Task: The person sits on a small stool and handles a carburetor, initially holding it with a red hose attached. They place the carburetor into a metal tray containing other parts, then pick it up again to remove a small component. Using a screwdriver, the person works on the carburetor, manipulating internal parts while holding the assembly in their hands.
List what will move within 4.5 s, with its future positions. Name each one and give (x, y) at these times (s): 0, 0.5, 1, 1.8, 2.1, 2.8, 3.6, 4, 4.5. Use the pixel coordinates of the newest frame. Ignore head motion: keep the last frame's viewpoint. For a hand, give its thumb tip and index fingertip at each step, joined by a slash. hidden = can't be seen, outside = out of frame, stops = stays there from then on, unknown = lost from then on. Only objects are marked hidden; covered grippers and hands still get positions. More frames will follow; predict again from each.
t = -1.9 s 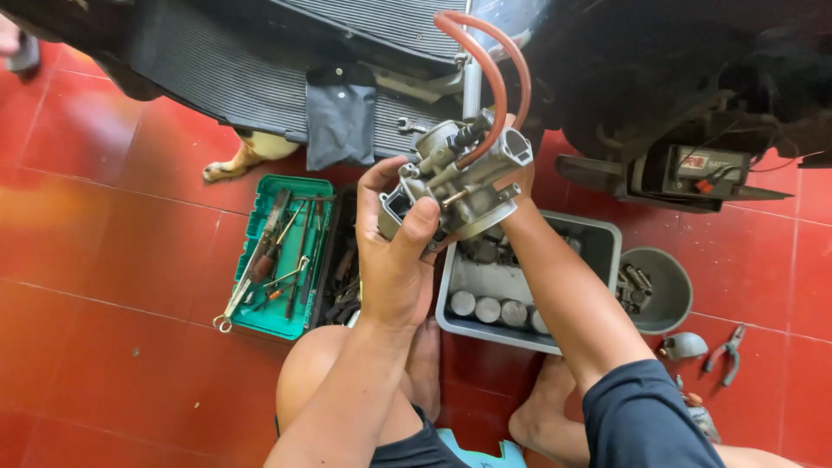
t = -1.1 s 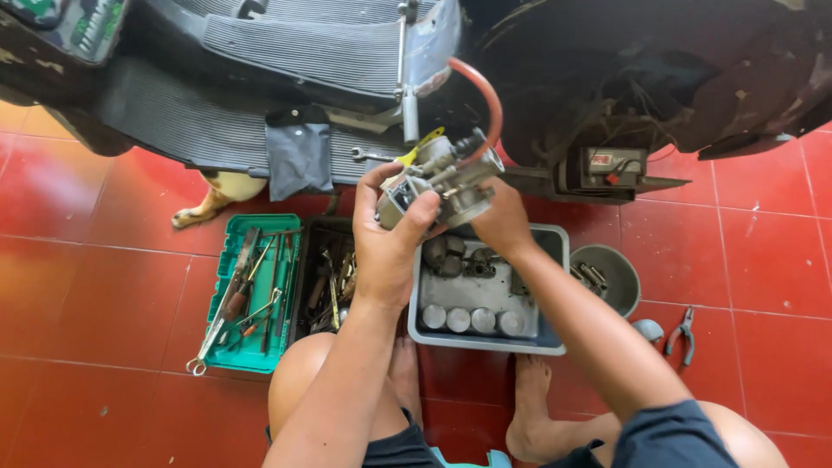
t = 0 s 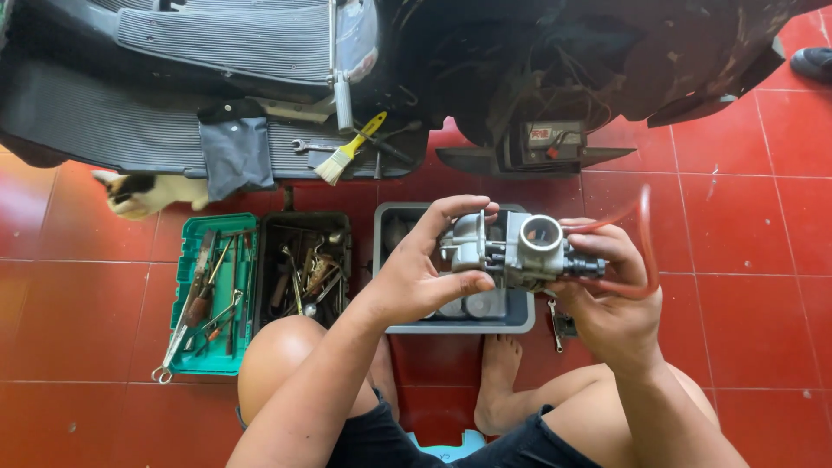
carburetor body with red hose: (539, 252) (544, 270) (531, 285) (550, 268) (556, 246) (525, 257) (544, 258) (517, 276) (524, 272)
silver float bowl with drain plug: (468, 243) (456, 254) (456, 253) (451, 246) (462, 247) (474, 264) (460, 259) (446, 255) (449, 260)
left hand: (498, 283)/(488, 195) (478, 306)/(476, 199) (445, 249)/(474, 198) (469, 292)/(466, 202) (488, 298)/(473, 206) (494, 304)/(489, 235) (466, 259)/(470, 195) (444, 237)/(460, 198) (454, 257)/(465, 206)
right hand: (546, 280)/(575, 240) (547, 304)/(587, 275) (552, 327)/(572, 308) (543, 293)/(591, 278) (585, 255)/(589, 223) (543, 271)/(551, 238) (571, 290)/(595, 254) (539, 315)/(567, 287) (548, 317)/(581, 281)

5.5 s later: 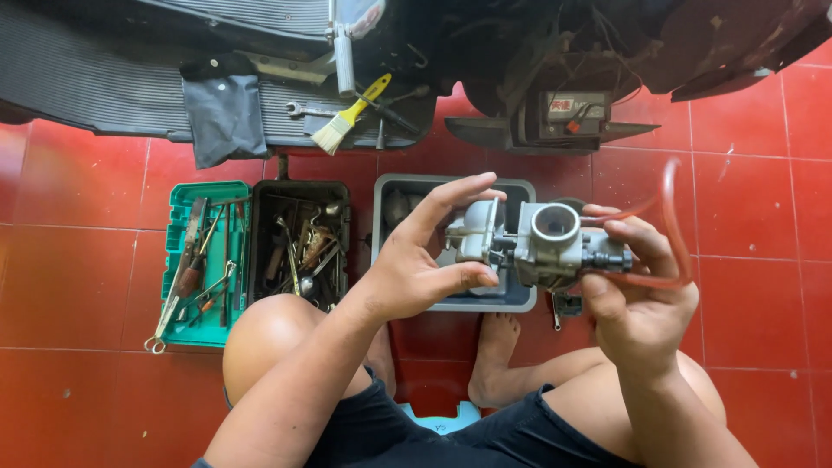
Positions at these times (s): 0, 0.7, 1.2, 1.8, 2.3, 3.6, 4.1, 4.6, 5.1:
carburetor body with red hose: (553, 244) (554, 237) (555, 250) (583, 262) (626, 290) (549, 257) (560, 268) (550, 265) (525, 281)
silver float bowl with drain plug: (474, 231) (480, 224) (488, 244) (484, 229) (486, 258) (482, 261) (464, 252) (464, 254) (469, 273)
left hand: (496, 278)/(488, 179) (497, 259)/(491, 173) (480, 265)/(494, 173) (484, 280)/(479, 178) (498, 304)/(474, 263) (496, 304)/(489, 212) (482, 297)/(468, 190) (480, 305)/(472, 193) (482, 321)/(492, 237)
right hand: (592, 276)/(612, 228) (587, 266)/(609, 224) (593, 285)/(612, 243) (626, 303)/(642, 259) (673, 337)/(700, 284) (584, 301)/(608, 253) (594, 313)/(622, 266) (580, 310)/(596, 264) (551, 327)/(564, 284)

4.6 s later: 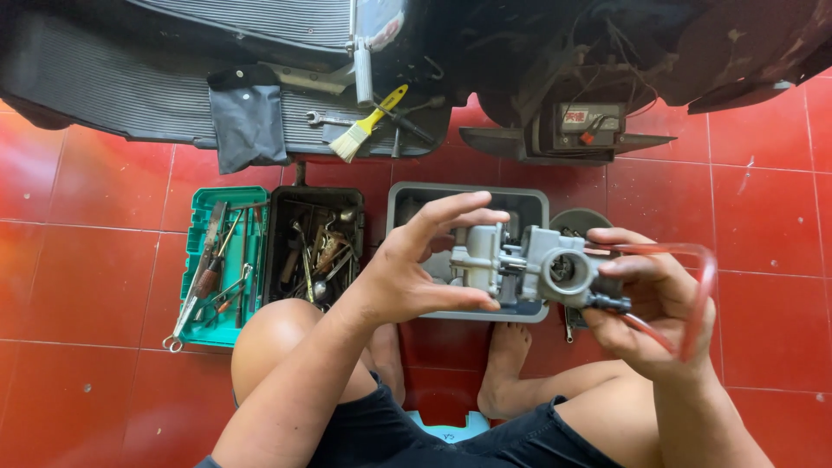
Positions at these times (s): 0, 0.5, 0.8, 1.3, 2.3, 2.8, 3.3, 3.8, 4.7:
carburetor body with red hose: (562, 270) (536, 286) (524, 256) (533, 233) (555, 223) (506, 251) (450, 238) (433, 218) (441, 215)
silver float bowl with drain plug: (477, 257) (481, 277) (477, 250) (493, 225) (556, 194) (506, 236) (434, 234) (411, 215) (423, 215)
gray carburetor casting with round ports: hidden hidden hidden hidden hidden (461, 230) (461, 230) (476, 252) (489, 288)
left hand: (492, 308)/(486, 198) (494, 324)/(505, 241) (499, 278)/(501, 210) (500, 239)/(501, 195) (536, 220)/(516, 182) (519, 280)/(503, 221) (461, 234)/(428, 232) (436, 206)/(397, 217) (452, 213)/(411, 216)
right hand: (592, 316)/(609, 270) (562, 333)/(576, 289) (544, 287)/(553, 256) (572, 221)/(554, 219) (536, 226)/(562, 181) (504, 241)/(508, 233) (478, 241)/(480, 216) (474, 262)/(484, 237) (493, 299)/(498, 266)

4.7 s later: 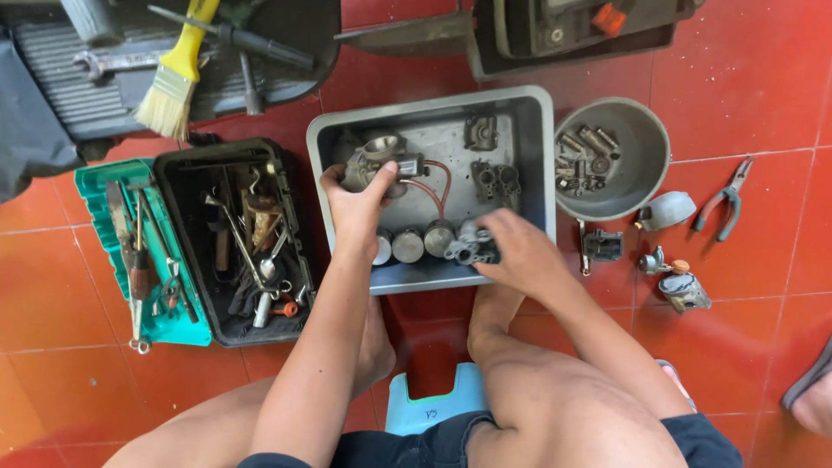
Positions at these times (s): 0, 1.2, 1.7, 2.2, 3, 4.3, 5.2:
carburetor body with red hose: (383, 164) (402, 144) (411, 144) (413, 143) (488, 148) (501, 132) (494, 156)
silver float bowl with drain plug: (356, 170) (377, 148) (390, 155) (392, 156) (475, 139) (496, 119) (491, 133)
gray carburetor body with spigot: (495, 182) (490, 178) (493, 178) (494, 179) (556, 261) (534, 255) (485, 230)
square gray float bowl: (481, 131) hidden hidden hidden (540, 236) (517, 236) (567, 210)
left hand: (395, 164)/(344, 169) (422, 140)/(373, 147) (426, 141)/(384, 158) (424, 141)/(384, 154) (497, 159)/(466, 122) (507, 137)/(479, 123) (471, 203)/(485, 199)
right hand: (476, 263)/(479, 220) (472, 221)/(495, 192) (451, 218)/(471, 185) (449, 211)/(478, 183) (540, 267)/(547, 250) (526, 255)/(528, 244) (587, 168)/(543, 211)

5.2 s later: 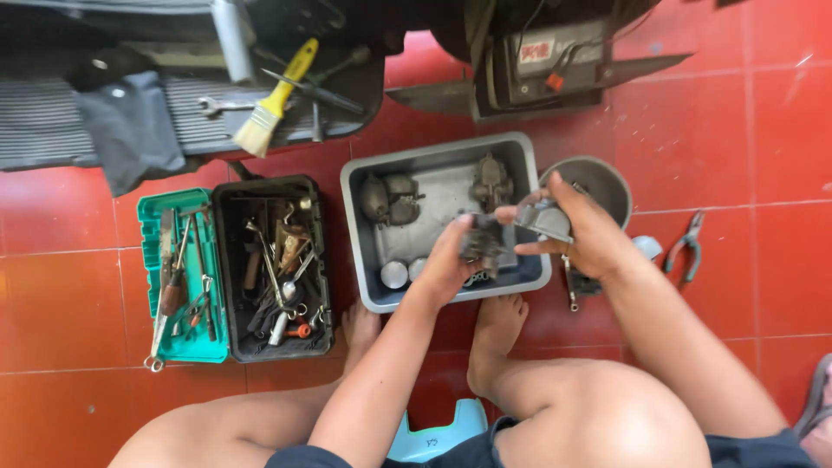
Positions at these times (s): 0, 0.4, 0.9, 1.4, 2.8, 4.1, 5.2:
gray carburetor body with spigot: (482, 243) (438, 249) (409, 310) (327, 309) (273, 313) (284, 334) (391, 286)
square gray float bowl: (546, 221) (546, 263) (570, 297) (478, 311) (475, 282) (411, 247) (411, 247)
left hand: (471, 216)/(481, 218) (426, 244)/(444, 206) (381, 273)/(400, 258) (240, 274)/(350, 218) (213, 302)/(277, 252) (233, 346)/(274, 278) (393, 282)/(386, 265)
right hand: (552, 172)/(525, 209) (538, 259)/(528, 215) (680, 256)/(544, 246) (516, 313)/(467, 240) (449, 310)/(456, 252) (504, 174)/(529, 159) (577, 221)/(567, 225)

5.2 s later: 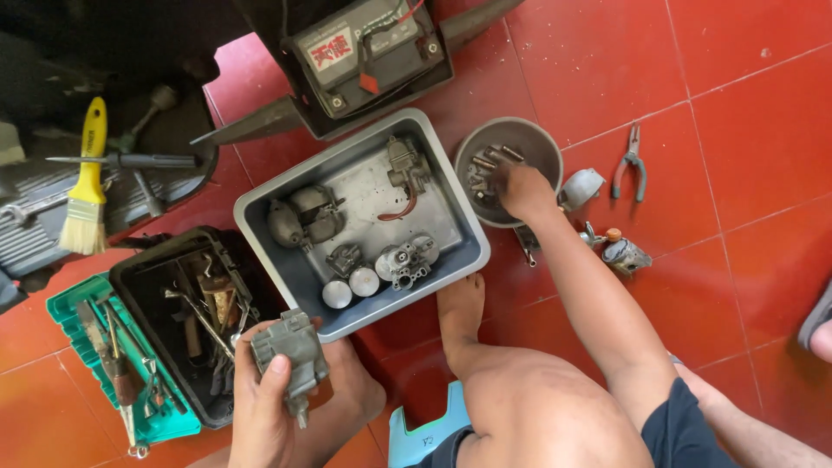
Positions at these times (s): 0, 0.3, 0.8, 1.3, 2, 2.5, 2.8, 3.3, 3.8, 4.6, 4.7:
gray carburetor body with spigot: (290, 355) (305, 357) (299, 353) (304, 347) (303, 347) (300, 347) (300, 348) (273, 390) outside outside outside
left hand: (282, 358)/(284, 326) (311, 355)/(300, 332) (303, 351)/(293, 328) (310, 346)/(300, 324) (307, 346)/(298, 324) (305, 344)/(296, 324) (307, 344)/(296, 323) (286, 414)/(255, 342) outside outside outside
right hand: (504, 180)/(497, 185) (484, 180)/(485, 177) (507, 166)/(504, 161) (497, 190)/(503, 178) (501, 166)/(505, 171) (494, 189)/(499, 196) (488, 189)/(501, 197) (493, 181)/(495, 170) (405, 356)/(401, 345) outside outside

